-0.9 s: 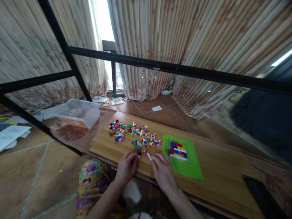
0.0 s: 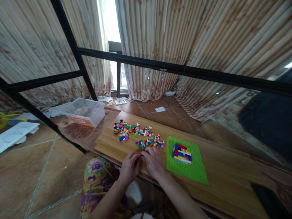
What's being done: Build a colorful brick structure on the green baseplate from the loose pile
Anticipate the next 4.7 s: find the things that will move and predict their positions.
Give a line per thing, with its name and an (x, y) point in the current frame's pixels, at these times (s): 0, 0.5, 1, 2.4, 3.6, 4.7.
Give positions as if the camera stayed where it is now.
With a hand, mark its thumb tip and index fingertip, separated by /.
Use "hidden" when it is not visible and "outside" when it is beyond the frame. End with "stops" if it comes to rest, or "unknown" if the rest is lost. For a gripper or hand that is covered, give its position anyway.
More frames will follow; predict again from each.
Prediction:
small light pink brick: (142, 156) (142, 156) (142, 156) (142, 156) (142, 156) (175, 157)
right hand: (144, 156)/(140, 154) (148, 156)/(145, 156) (170, 159)/(166, 155) (190, 162)/(183, 153) (156, 164)/(151, 162) (179, 159)/(176, 157)

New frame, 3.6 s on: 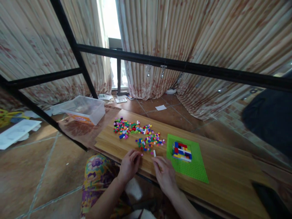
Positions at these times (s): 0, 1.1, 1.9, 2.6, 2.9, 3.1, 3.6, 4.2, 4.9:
small light pink brick: (142, 155) (175, 155) (189, 153) (188, 153) (188, 154) (188, 154) (189, 154) hidden hidden
small magenta brick: (152, 153) (152, 153) (152, 153) (152, 153) (152, 153) (152, 153) (152, 153) (152, 153) (181, 158)
right hand: (156, 162)/(151, 160) (179, 157)/(176, 155) (190, 155)/(188, 154) (190, 155)/(189, 153) (190, 155)/(189, 152) (189, 154)/(189, 152) (191, 154)/(190, 152) (153, 154)/(150, 153) (181, 162)/(179, 160)

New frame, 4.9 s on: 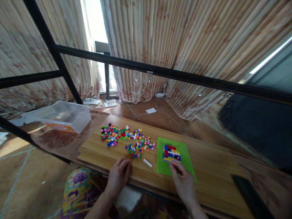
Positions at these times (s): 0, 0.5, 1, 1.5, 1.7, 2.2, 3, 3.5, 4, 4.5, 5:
long white brick: (148, 163) (148, 163) (148, 163) (148, 163) (148, 163) (148, 163) (148, 163) (147, 163) (160, 163) (176, 155) (174, 154)
small magenta brick: (171, 162) (179, 159) (177, 159) (177, 159) (178, 159) (178, 159) hidden hidden hidden hidden hidden
right hand: (171, 166)/(169, 163) (182, 161)/(179, 160) (179, 160)/(178, 159) (180, 161)/(178, 160) (181, 161)/(178, 160) (181, 161)/(177, 159) (172, 167)/(168, 162) (151, 169)/(148, 168) (165, 167)/(162, 165) (178, 160)/(176, 159) (178, 158)/(182, 153)

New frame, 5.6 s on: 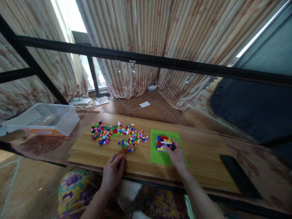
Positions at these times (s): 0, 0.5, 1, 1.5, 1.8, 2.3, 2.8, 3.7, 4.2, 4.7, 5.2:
small purple brick: hidden hidden hidden hidden hidden hidden hidden (127, 153) (131, 156) (130, 158) (137, 159)
left hand: (124, 160)/(125, 158) (124, 160)/(126, 158) (124, 160)/(126, 158) (124, 161)/(126, 159) (124, 161)/(126, 159) (123, 161)/(126, 159) (124, 161)/(126, 159) (128, 154)/(129, 152) (133, 158)/(133, 154) (131, 159)/(132, 155) (138, 160)/(138, 158)
right hand: (164, 145)/(171, 139) (163, 145)/(171, 139) (174, 143)/(175, 140) (138, 156)/(136, 154) (133, 152)/(131, 149) (129, 150)/(129, 151) (133, 148)/(130, 146) (134, 153)/(130, 150) (133, 155)/(131, 156) (139, 150)/(138, 151) (139, 159)/(136, 158)

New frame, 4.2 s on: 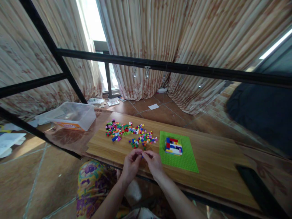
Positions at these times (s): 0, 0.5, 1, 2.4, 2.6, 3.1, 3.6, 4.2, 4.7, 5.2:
small purple brick: (141, 154) (140, 156) (146, 157) (166, 147) hidden hidden hidden hidden hidden hidden
small orange brick: hidden hidden hidden (145, 153) (145, 153) (145, 153) (142, 153) hidden hidden (165, 164)
left hand: (143, 156)/(143, 153) (141, 156)/(142, 153) (148, 158)/(148, 156) (165, 160)/(167, 148) (163, 161)/(166, 149) (157, 159)/(161, 153) (141, 155)/(142, 152) (142, 154)/(144, 155) (142, 152)/(144, 154) (163, 164)/(167, 168)
right hand: (143, 153)/(140, 154) (148, 149)/(147, 150) (148, 157)/(145, 156) (170, 152)/(165, 148) (171, 154)/(167, 146) (190, 169)/(188, 162) (187, 172)/(185, 166) unknown

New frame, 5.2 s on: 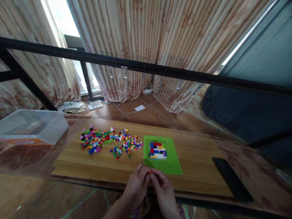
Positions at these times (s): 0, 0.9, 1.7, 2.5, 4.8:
small orange brick: (150, 173) (170, 159) (166, 156) (164, 156) hidden
left hand: (148, 173)/(152, 176) (147, 168)/(151, 167) stops
right hand: (151, 175)/(149, 170) (171, 161)/(171, 159) (168, 158)/(166, 156) (167, 159)/(164, 158) unknown

